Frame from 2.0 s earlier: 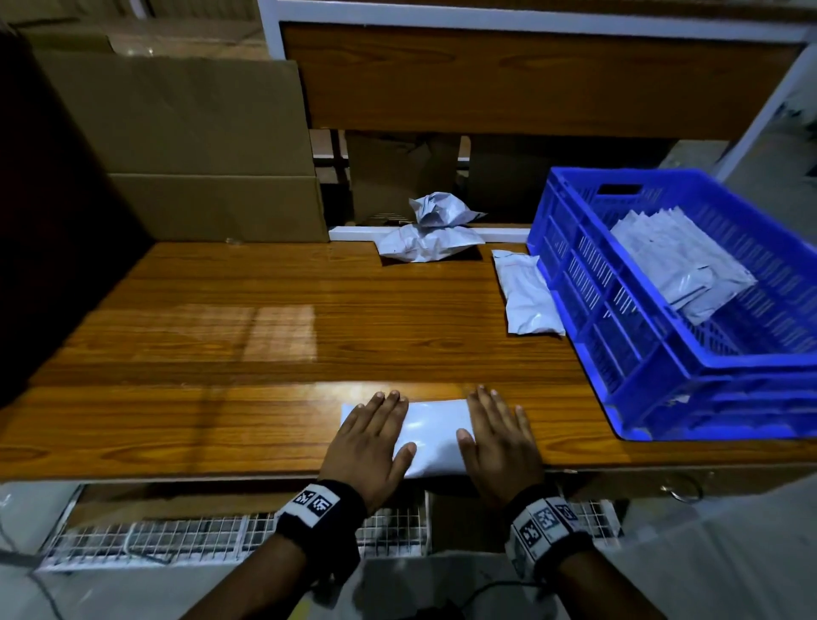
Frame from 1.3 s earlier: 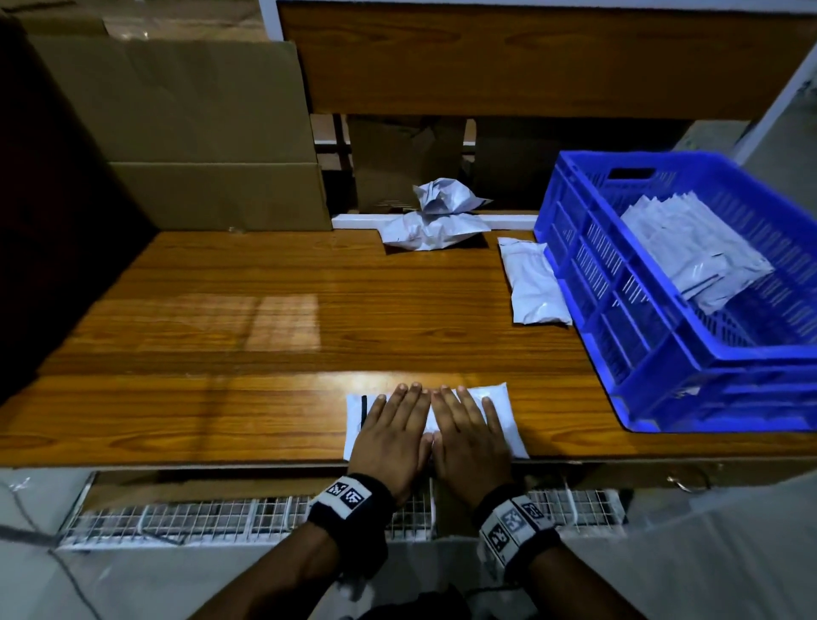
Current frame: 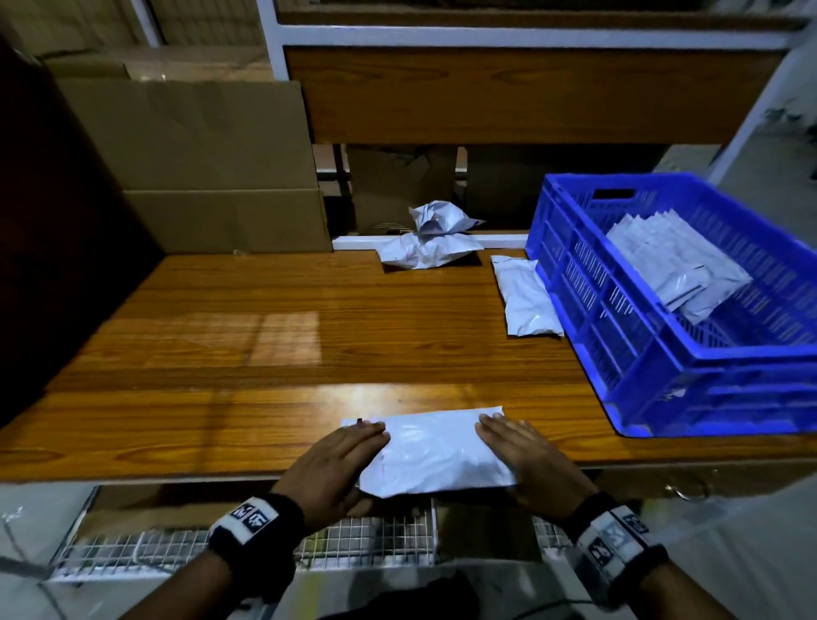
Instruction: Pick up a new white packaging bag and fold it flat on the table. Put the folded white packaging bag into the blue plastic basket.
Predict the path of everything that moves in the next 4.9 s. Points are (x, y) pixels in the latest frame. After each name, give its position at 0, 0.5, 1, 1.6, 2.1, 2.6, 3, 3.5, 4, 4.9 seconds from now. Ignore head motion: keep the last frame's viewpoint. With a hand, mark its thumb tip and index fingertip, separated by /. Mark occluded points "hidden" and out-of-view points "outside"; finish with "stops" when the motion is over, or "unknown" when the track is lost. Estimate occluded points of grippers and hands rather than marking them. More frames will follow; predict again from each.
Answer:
white packaging bag: (431, 451) (433, 421) (428, 424) (440, 421) (446, 423) (440, 430) (474, 393) (719, 182) (610, 261) (597, 265)
left hand: (365, 490)/(387, 435) (369, 412)/(351, 378) (402, 419)/(394, 390) (427, 425)/(428, 396) (410, 426)/(395, 386) (400, 437)/(390, 397) (369, 363)/(372, 334) (581, 291)/(572, 246) (649, 271)/(613, 235) (643, 276)/(617, 233)
right hand: (502, 487)/(476, 426) (501, 411)/(518, 391) (418, 430)/(422, 407) (449, 425)/(452, 406) (483, 427)/(489, 392) (456, 486)/(430, 443) (498, 433)/(459, 407) (715, 252)/(726, 152) (631, 283)/(609, 242) (605, 285)/(594, 251)

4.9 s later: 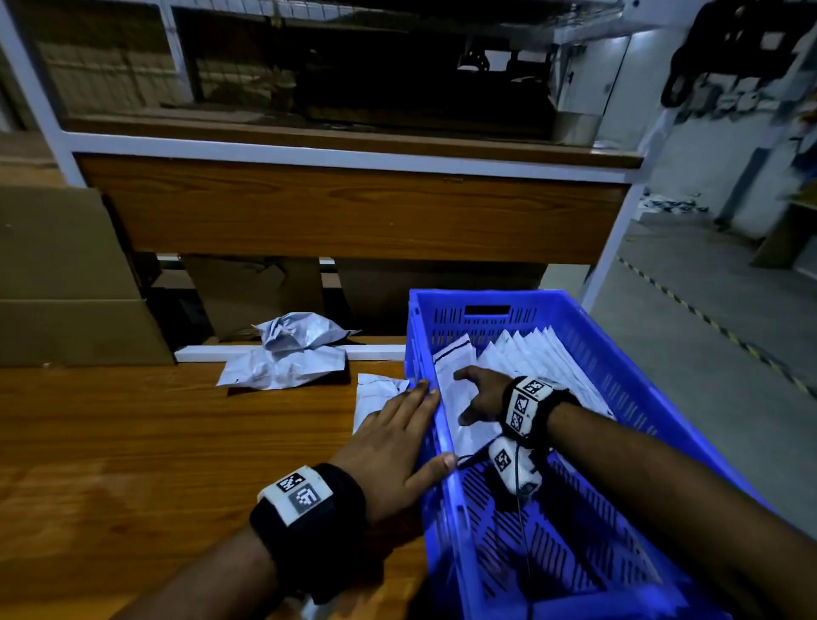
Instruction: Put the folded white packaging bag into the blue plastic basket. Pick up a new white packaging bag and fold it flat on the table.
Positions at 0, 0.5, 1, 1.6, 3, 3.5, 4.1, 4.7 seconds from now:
white packaging bag: (461, 396) (481, 399) (480, 397) (466, 409) hidden hidden hidden hidden
white packaging bag: (377, 399) (377, 399) (384, 428) (370, 431) (224, 618) outside (229, 618) (234, 619)
left hand: (454, 458)/(438, 388) (449, 459)/(436, 390) (394, 465)/(378, 414) (361, 494)/(364, 450) outside/(164, 598) outside/(177, 592) outside/(197, 584) outside/(180, 581)
right hand: (463, 427)/(459, 378) (485, 426)/(478, 367) (494, 449)/(483, 397) (480, 383)/(481, 336) outside/(195, 600) outside/(196, 607) outside/(210, 606) outside/(279, 577)

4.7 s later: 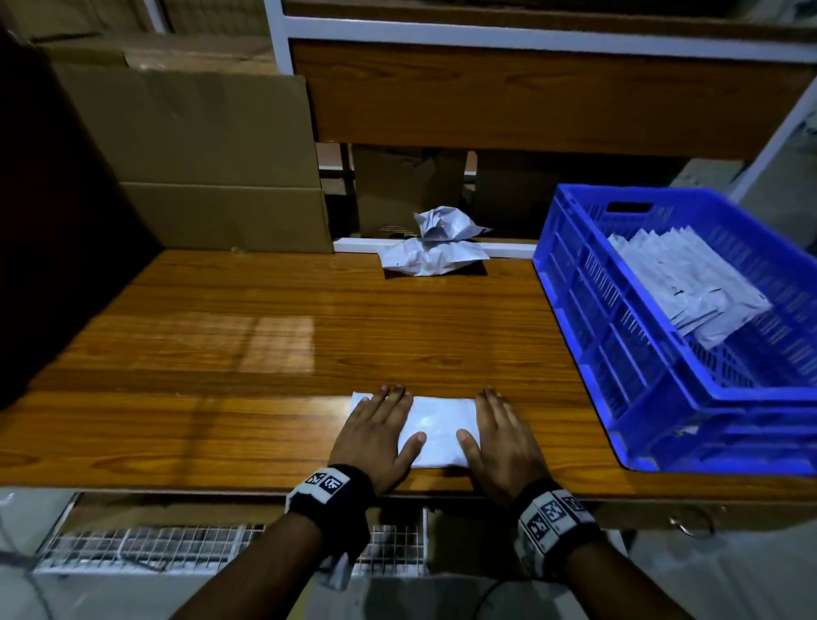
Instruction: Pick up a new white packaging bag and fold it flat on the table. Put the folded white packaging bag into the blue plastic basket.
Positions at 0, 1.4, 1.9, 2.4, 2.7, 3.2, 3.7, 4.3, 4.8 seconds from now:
white packaging bag: (434, 430) (441, 456) (436, 456) (438, 456) (446, 460) (437, 461) (486, 378) (690, 243) (631, 270)
left hand: (422, 434)/(409, 392) (426, 452)/(426, 432) (426, 466)/(427, 434) (423, 465)/(405, 424) (418, 468)/(401, 414) (398, 462)/(392, 407) (382, 376)/(386, 331) (647, 298)/(626, 257) (659, 280)/(627, 241)
right hand: (462, 429)/(477, 399) (441, 455)/(443, 435) (437, 471)/(439, 436) (457, 466)/(468, 440) (474, 466)/(485, 430) (462, 513)/(458, 452) (519, 420)/(485, 385) (745, 218)/(717, 191) (644, 287)/(648, 275)

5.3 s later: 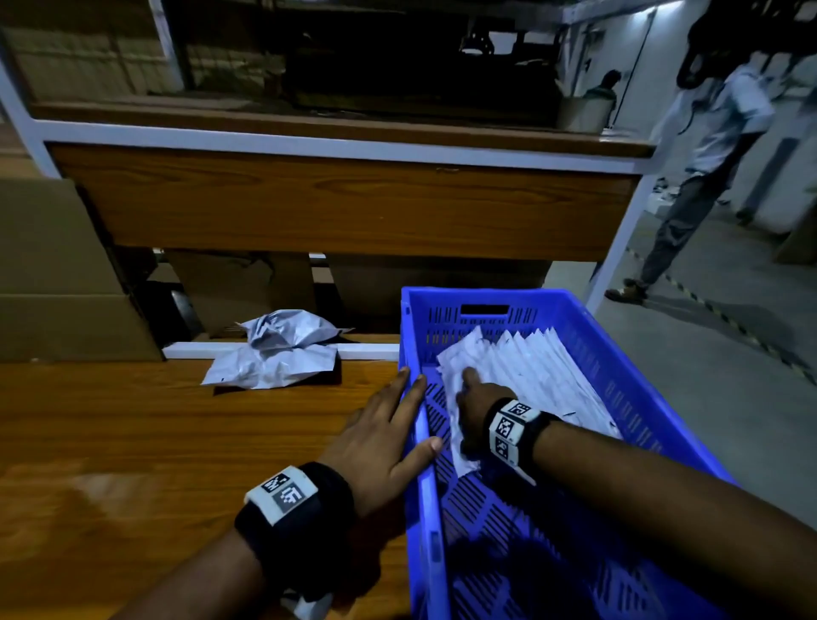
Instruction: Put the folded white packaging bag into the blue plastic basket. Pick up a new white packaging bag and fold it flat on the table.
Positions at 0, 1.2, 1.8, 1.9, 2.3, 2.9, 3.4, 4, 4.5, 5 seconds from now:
white packaging bag: (288, 329) (271, 346) (144, 612) (168, 608) outside outside outside outside outside outside
left hand: (437, 443)/(424, 377) (235, 354)/(243, 355) outside outside/(56, 603) outside/(145, 574) outside/(175, 587) outside/(175, 576) outside/(183, 595) outside/(182, 593) outside/(154, 579)
right hand: (460, 447)/(459, 399) (261, 444)/(282, 391) outside outside outside/(168, 601) outside/(189, 603) outside/(190, 603) outside/(209, 613) outside/(215, 612) outside/(246, 574)

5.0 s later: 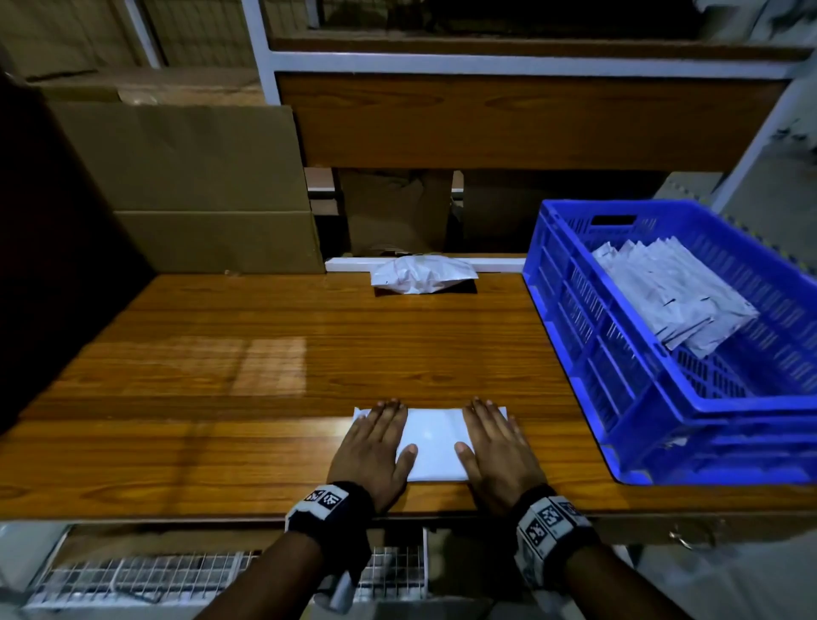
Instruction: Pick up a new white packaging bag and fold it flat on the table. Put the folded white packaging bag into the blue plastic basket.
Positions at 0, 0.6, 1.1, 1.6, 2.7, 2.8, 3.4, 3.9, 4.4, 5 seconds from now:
white packaging bag: (434, 444) (430, 469) (440, 468) (435, 466) (434, 466) (435, 467) (444, 467) (434, 469) (466, 385) (699, 202)
left hand: (414, 445)/(403, 402) (373, 534)/(377, 458) (361, 454)/(348, 467) (427, 477)/(428, 451) (411, 469)/(399, 427) (411, 469)/(400, 426) (417, 485)/(406, 442) (420, 528)/(419, 460) (403, 423)/(389, 330) (637, 316)/(587, 263)
right hand: (460, 443)/(465, 403) (498, 531)/(487, 443) (507, 459)/(522, 457) (433, 482)/(437, 454) (462, 475)/(465, 441) (461, 476)/(465, 437) (470, 480)/(476, 438) (456, 522)/(449, 466) (488, 414)/(464, 369) (700, 235)/(702, 166)

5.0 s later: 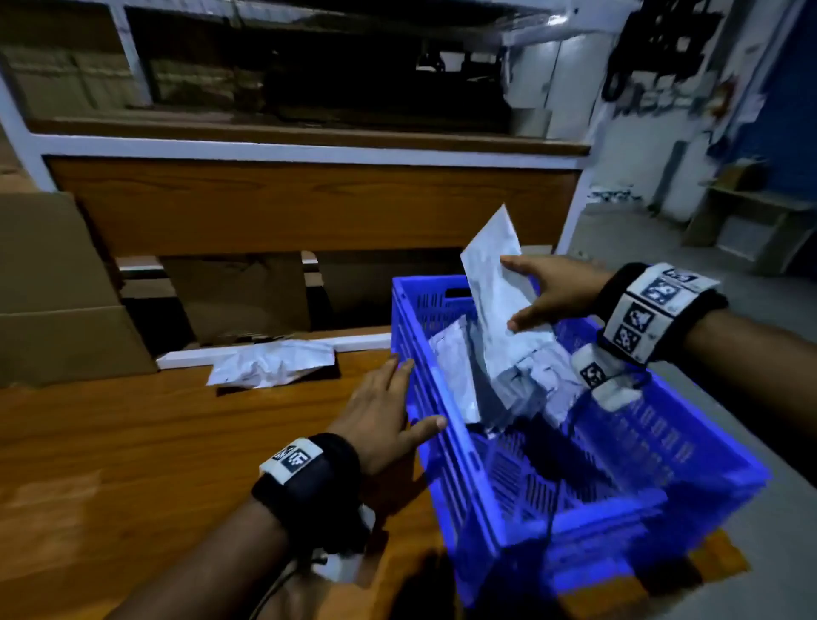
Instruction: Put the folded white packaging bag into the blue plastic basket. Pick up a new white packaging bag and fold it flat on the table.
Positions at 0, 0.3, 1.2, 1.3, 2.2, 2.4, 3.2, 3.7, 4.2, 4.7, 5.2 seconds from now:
white packaging bag: (503, 291) (463, 360) (450, 376) (448, 374) hidden hidden hidden hidden hidden hidden hidden
white packaging bag: (269, 364) (269, 364) (269, 364) (269, 364) (264, 401) (239, 474) (221, 590) (226, 609) (227, 606) (235, 603) outside
left hand: (444, 427)/(410, 358) (468, 396)/(430, 348) (461, 400)/(428, 352) (446, 393)/(415, 352) (318, 430)/(314, 419) (287, 536)/(288, 499) (194, 568)/(204, 543) outside/(205, 574) outside/(214, 565) outside/(194, 563) outside/(197, 603)
right hand: (505, 326)/(503, 255) (470, 374)/(468, 324) (454, 398)/(443, 353) (452, 393)/(443, 346) (424, 379)/(404, 341) (305, 500)/(290, 440) (193, 604)/(220, 547) outside/(221, 594) outside/(219, 579) outside/(233, 571) outside/(277, 589)

